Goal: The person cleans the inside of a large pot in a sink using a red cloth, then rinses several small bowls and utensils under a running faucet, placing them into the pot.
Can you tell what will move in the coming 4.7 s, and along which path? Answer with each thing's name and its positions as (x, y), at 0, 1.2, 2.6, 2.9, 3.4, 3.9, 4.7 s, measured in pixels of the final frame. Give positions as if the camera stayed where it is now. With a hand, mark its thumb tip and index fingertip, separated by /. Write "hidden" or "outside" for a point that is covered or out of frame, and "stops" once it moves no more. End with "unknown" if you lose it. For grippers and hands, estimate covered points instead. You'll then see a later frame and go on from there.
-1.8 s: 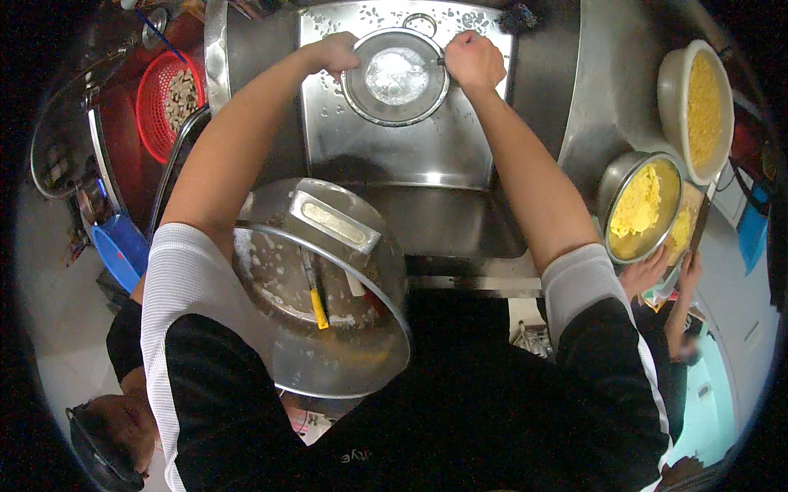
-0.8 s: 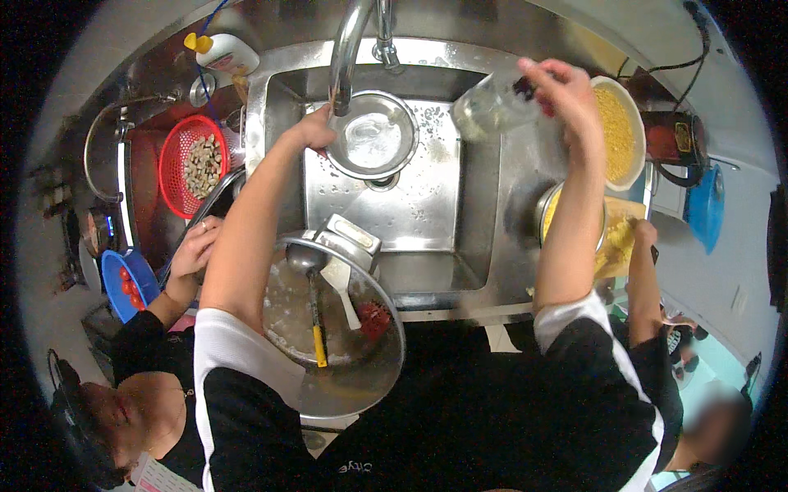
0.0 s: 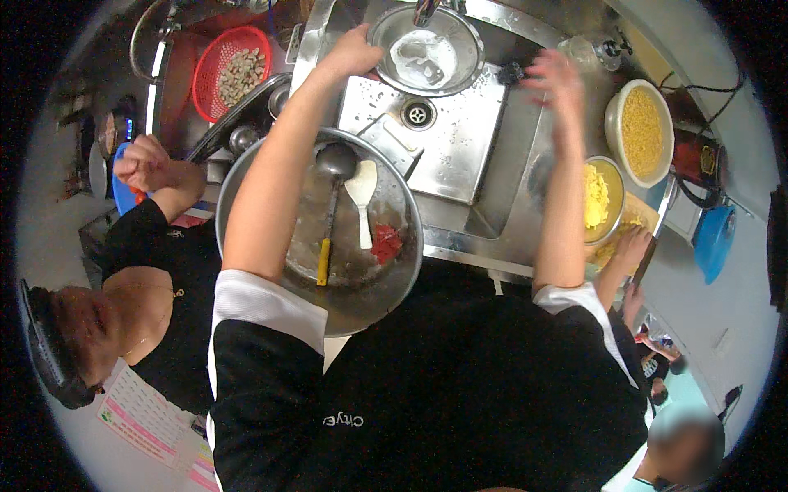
small steel bowl: (426, 52) (405, 74) (412, 73) (459, 90) (499, 165) (485, 207) (502, 212)
red cloth: (385, 244) (385, 244) (385, 244) (385, 244) (396, 248) (447, 268) (508, 220)
chrome faucet handle: hidden outside (461, 19) hidden hidden hidden hidden
left hand: (382, 49)/(379, 34) (361, 76)/(361, 57) (376, 76)/(375, 55) (416, 80)/(406, 55) (388, 246)/(398, 231) (443, 271)/(452, 242) (468, 266)/(463, 233)
right hand: (548, 65)/(556, 57) (442, 11)/(438, 15) (466, 10)/(464, 12) (493, 93)/(490, 84) (522, 188)/(524, 171) (508, 233)/(515, 201) (515, 237)/(525, 221)

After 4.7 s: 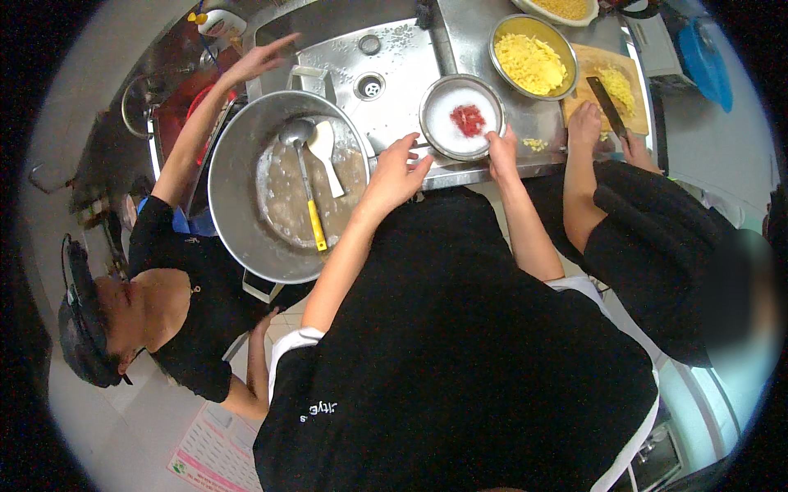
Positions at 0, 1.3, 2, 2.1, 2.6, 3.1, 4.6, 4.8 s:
small steel bowl: (462, 118) outside outside stops
red cloth: (467, 119) outside (456, 1) (447, 0) (440, 1) stops
large metal pot: (293, 186) (301, 194) (305, 192) (305, 195) (299, 188) (331, 113) (359, 98) (359, 98)
ladle with yellow handle: (307, 184) (308, 184) (309, 183) (307, 187) (296, 188) (310, 116) (335, 80) (335, 80)
white rice paddle: (325, 154) (330, 160) (334, 158) (334, 162) (328, 161) (370, 103) stops
left hand: (427, 159)/(411, 135) (323, 275)/(316, 272) (327, 275)/(322, 271) (327, 277)/(321, 272) (320, 274)/(314, 264) (303, 205)/(299, 186) (327, 88)/(324, 82) outside
right hand: (488, 135)/(490, 118) (466, 14)/(476, 16) (452, 2)/outside (449, 1)/outside (332, 86)/(337, 89) (439, 52)/(434, 41) (429, 114)/(427, 110) (389, 102)/(385, 103)

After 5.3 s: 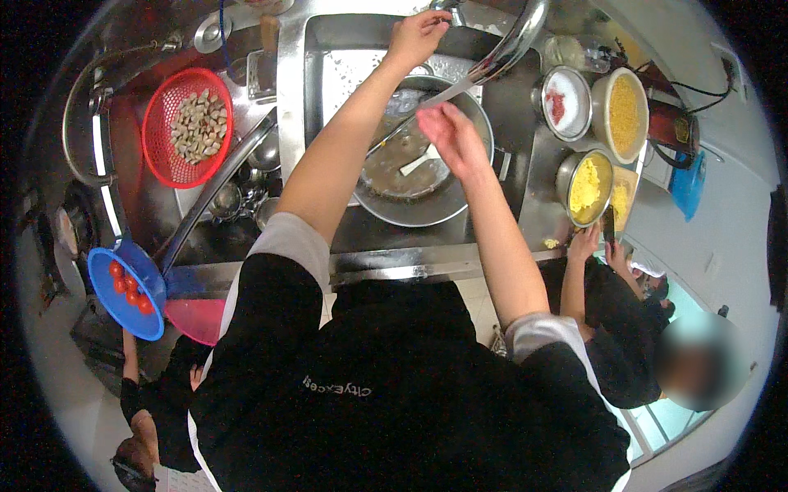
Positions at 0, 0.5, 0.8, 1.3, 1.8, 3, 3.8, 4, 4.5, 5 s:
ladle with yellow handle: (394, 133) (394, 133) (394, 133) (397, 129) (394, 151) (407, 162) (405, 162) (398, 161) (402, 130) (402, 134)
left hand: (445, 27)/(446, 21) (429, 92)/(417, 81) (413, 92)/(402, 90) (378, 143)/(374, 143) (402, 175)/(396, 179) (402, 182)/(403, 187) (398, 175)/(400, 191) (395, 167)/(399, 184) (399, 114)/(406, 125) (407, 125)/(411, 139)
right hand: (445, 106)/(431, 102) (431, 89)/(408, 83) (424, 90)/(408, 94) (464, 171)/(448, 172) (495, 155)/(483, 155) (561, 87)/(554, 83) (552, 87)/(555, 87) (552, 99)/(558, 92) (425, 88)/(412, 85) (408, 120)/(396, 132)

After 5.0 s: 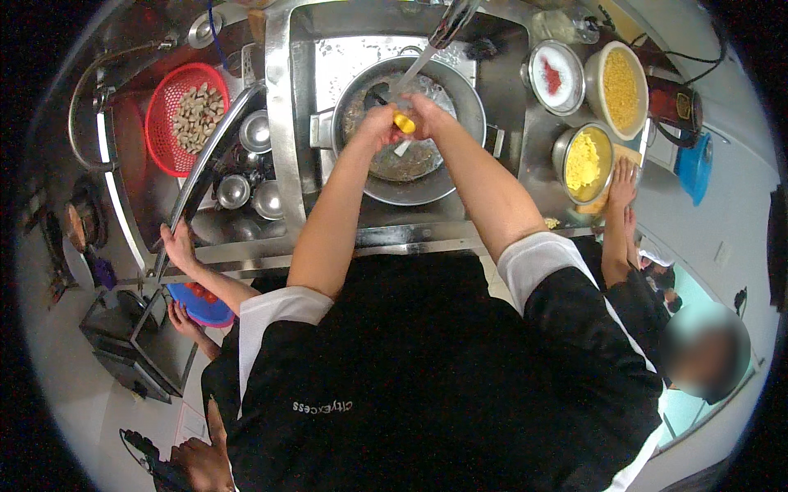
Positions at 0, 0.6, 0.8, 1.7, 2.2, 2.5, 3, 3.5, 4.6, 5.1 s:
ladle with yellow handle: (393, 112) (423, 145) (429, 142) (417, 138) (421, 138) (397, 101) (408, 119) (407, 131) (400, 161) (396, 164)
left hand: (399, 104)/(403, 118) (389, 96)/(377, 97) (391, 107)/(377, 104) (383, 90)/(384, 92) (368, 69)/(380, 78) (362, 50)/(375, 47) (387, 72)/(397, 81) (401, 92)/(404, 89) (404, 114)/(409, 120) (387, 91)/(395, 100)
right hand: (400, 100)/(389, 112) (420, 155)/(417, 158) (435, 147)/(424, 148) (430, 167)/(433, 156) (399, 96)/(397, 108) (399, 94)/(393, 104) (420, 102)/(414, 90) (423, 82)/(410, 87) (417, 188)/(409, 190) (424, 206)/(416, 198)

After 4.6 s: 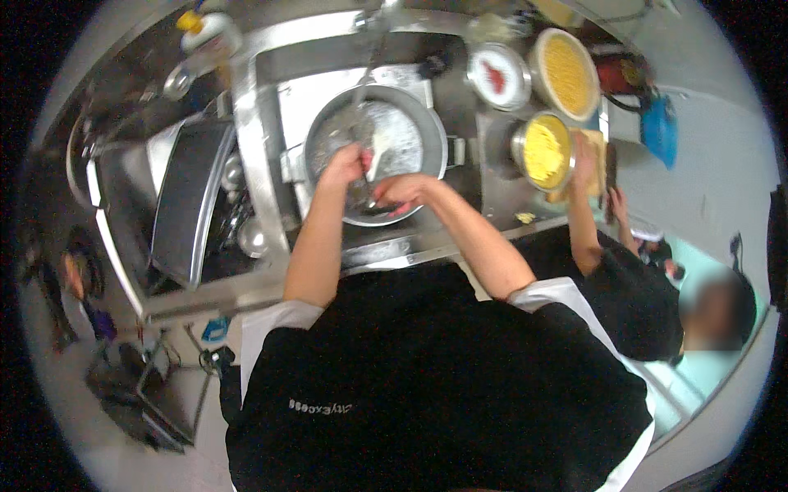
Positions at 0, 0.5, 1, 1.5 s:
ladle with yellow handle: (369, 184) (366, 187) (426, 190) (429, 173)
white rice paddle: (378, 150) (378, 150) (382, 145) (363, 138)
left hand: (368, 141)/(373, 146) (350, 122)/(358, 130) (379, 167)/(372, 163) (369, 161)/(372, 160)
right hand: (388, 206)/(381, 209) (395, 220)/(387, 215) (444, 233)/(428, 225) (434, 180)/(420, 171)

